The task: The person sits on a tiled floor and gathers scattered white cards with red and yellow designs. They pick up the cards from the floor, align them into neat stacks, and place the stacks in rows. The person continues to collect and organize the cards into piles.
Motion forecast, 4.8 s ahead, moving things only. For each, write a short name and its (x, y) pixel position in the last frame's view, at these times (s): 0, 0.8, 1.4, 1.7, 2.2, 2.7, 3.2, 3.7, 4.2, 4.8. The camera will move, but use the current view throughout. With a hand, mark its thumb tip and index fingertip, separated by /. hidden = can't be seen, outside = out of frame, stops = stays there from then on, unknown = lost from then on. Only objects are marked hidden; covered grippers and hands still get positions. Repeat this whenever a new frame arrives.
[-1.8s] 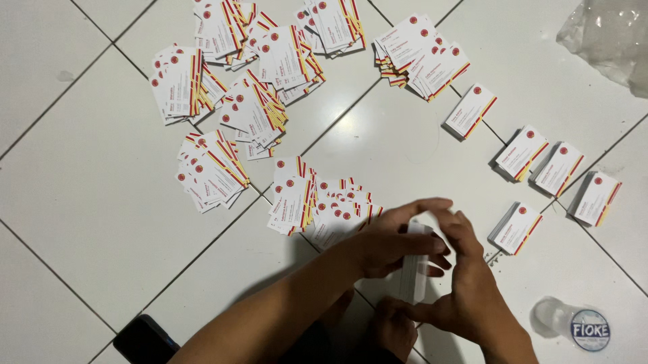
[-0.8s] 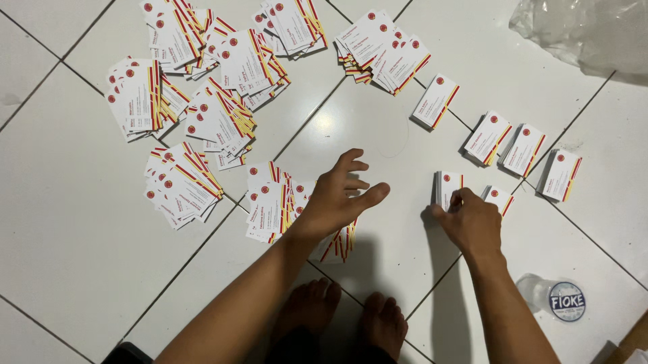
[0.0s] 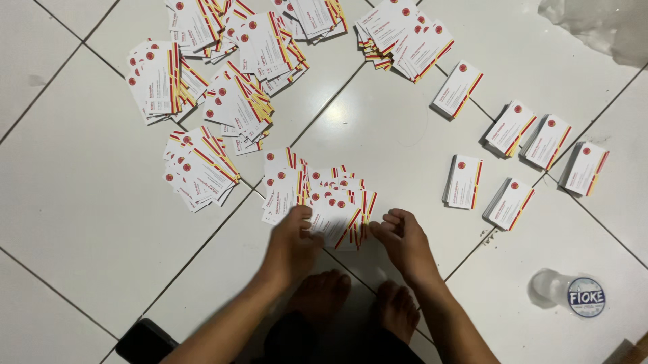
stack of white business cards: (341, 210) (341, 205) (390, 210) (359, 229) (369, 251) (395, 238) (386, 238) (396, 258) (393, 268) (393, 271)
left hand: (322, 242)/(313, 223) (336, 257)/(328, 230) (352, 219)/(338, 181) (374, 212)/(382, 200) (363, 203)/(378, 196) (399, 223)/(395, 202) (396, 234)/(400, 209) (412, 280)/(415, 215) (402, 235)/(414, 214) (406, 254)/(410, 204)
right hand: (370, 230)/(394, 221) (341, 227)/(353, 226) (380, 225)/(384, 220) (356, 234)/(371, 221) (365, 225)/(379, 229) (412, 279)/(391, 254) (363, 289)/(395, 245) (379, 310)/(401, 214) (389, 316)/(382, 241) (363, 322)/(383, 221)

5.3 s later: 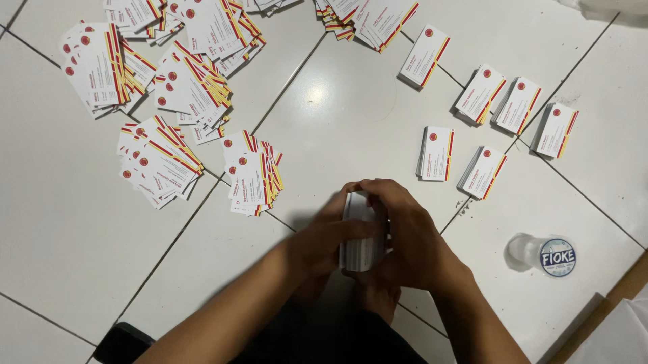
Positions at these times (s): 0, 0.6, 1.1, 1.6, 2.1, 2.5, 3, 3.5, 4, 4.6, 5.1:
stack of white business cards: (359, 231) (382, 219) (403, 204) (399, 208) (392, 214) (375, 221) (388, 174) (381, 129) stops
stack of white business cards: (367, 16) (367, 16) (367, 16) (367, 16) (367, 16) (367, 16) (367, 16) (367, 16) (367, 3) (358, 8) (344, 43)
left hand: (375, 232)/(376, 199) (391, 240)/(386, 223) (396, 256)/(386, 241) (404, 249)/(388, 240) (402, 233)/(395, 227) (383, 200)/(383, 200) (374, 156)/(374, 167) (300, 84)/(331, 97) (362, 0)/outside (356, 35)/outside (335, 70)/(324, 31)
right hand: (349, 271)/(359, 192) (364, 265)/(395, 175) (374, 250)/(426, 167) (375, 237)/(418, 165) (363, 248)/(407, 176) (348, 268)/(379, 175) (381, 213)/(399, 168) (370, 166)/(388, 128) (387, 52)/outside (360, 45)/outside (343, 70)/(356, 48)

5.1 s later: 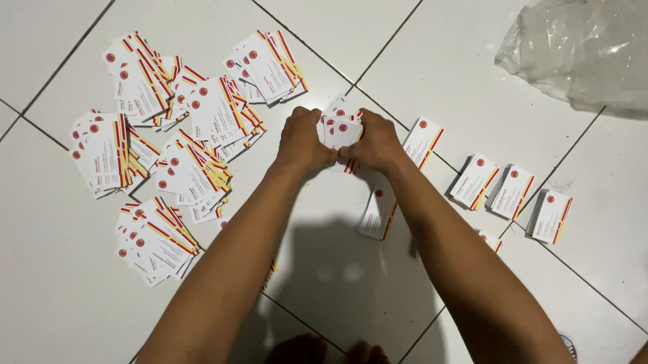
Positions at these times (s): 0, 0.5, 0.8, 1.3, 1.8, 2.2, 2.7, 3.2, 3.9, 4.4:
stack of white business cards: (341, 128) (310, 207) (310, 257) (311, 304) (354, 334) (315, 318) (336, 342) (334, 356) (364, 344) (381, 346)
left hand: (331, 163)/(321, 125) (301, 219)/(328, 205) (308, 295)/(342, 214) (282, 261)/(307, 238) (337, 312)/(379, 310) (319, 340)/(330, 251) outside/(371, 285) outside/(367, 275) outside/(368, 299) outside
right hand: (339, 160)/(352, 138) (330, 236)/(317, 211) (313, 287)/(354, 192) outside outside outside outside/(350, 302) outside/(331, 319) outside/(376, 315) outside/(396, 318)

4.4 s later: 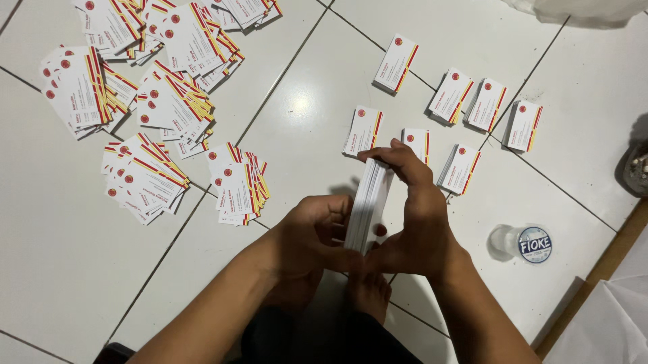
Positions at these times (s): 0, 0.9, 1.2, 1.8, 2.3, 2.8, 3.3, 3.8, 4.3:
stack of white business cards: (369, 207) (362, 227) (364, 219) (350, 151) (330, 106) (344, 59) stops
stack of white business cards: (244, 12) (244, 12) (244, 12) (244, 12) (244, 12) (244, 12) outside (218, 7) outside
left hand: (365, 272)/(376, 236) (359, 208)/(360, 201) (358, 216)/(372, 205) (351, 168)/(361, 163) (329, 129)/(342, 122) (309, 106)/(287, 89) (306, 127)/(284, 104) (296, 141)/(287, 99) (297, 139)/(286, 110)
right hand: (348, 248)/(379, 162) (349, 283)/(359, 185) (363, 270)/(353, 188) (355, 196)/(356, 145) (347, 149)/(331, 92) (339, 100)/(342, 61) (231, 4)/outside (219, 32)/(240, 1) (225, 19)/(239, 5)

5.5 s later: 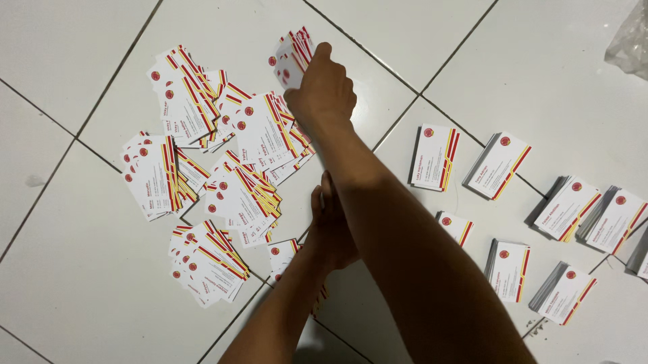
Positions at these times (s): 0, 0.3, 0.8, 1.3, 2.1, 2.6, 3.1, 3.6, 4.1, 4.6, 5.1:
stack of white business cards: (294, 63) (324, 50) (477, 108) (479, 356) outside (487, 359) (488, 358) outside outside outside outside
single white business card: hidden (315, 72) (315, 72) (361, 118) (370, 131) (367, 145) hidden hidden hidden hidden hidden
left hand: (363, 235)/(361, 188) (385, 230)/(363, 192) (359, 167)/(356, 153) (364, 147)/(357, 149) (371, 146)/(338, 114) (357, 167)/(340, 127) outside/(512, 313) outside/(471, 309) outside/(469, 361) outside/(493, 354) outside
right hand: (298, 102)/(317, 74) (339, 83)/(350, 53) (473, 147)/(460, 120) outside/(463, 341) outside outside/(468, 352) (481, 363)/(472, 336) outside/(535, 332) outside outside outside

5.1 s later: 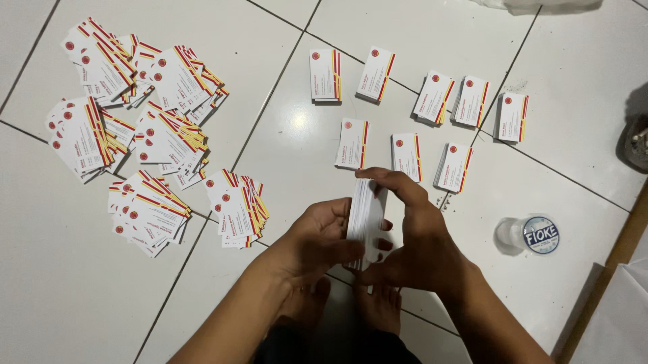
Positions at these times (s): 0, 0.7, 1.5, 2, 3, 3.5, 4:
stack of white business cards: (366, 222) (344, 262) (310, 216) (304, 147) stops
stack of white business cards: (236, 208) (236, 208) (236, 208) (236, 208) (230, 209) (240, 221) (273, 216)
left hand: (365, 256)/(381, 224) (347, 235)/(360, 230) (312, 216)/(325, 207) (234, 234)/(229, 233) (248, 231)/(206, 208) (260, 247)/(227, 233) (245, 220)/(244, 231)
right hand: (366, 274)/(369, 184) (355, 313)/(339, 210) (324, 259)/(317, 212) (313, 179)/(302, 142) (235, 228)/(251, 204) (251, 234)/(262, 223) (288, 215)/(286, 202)

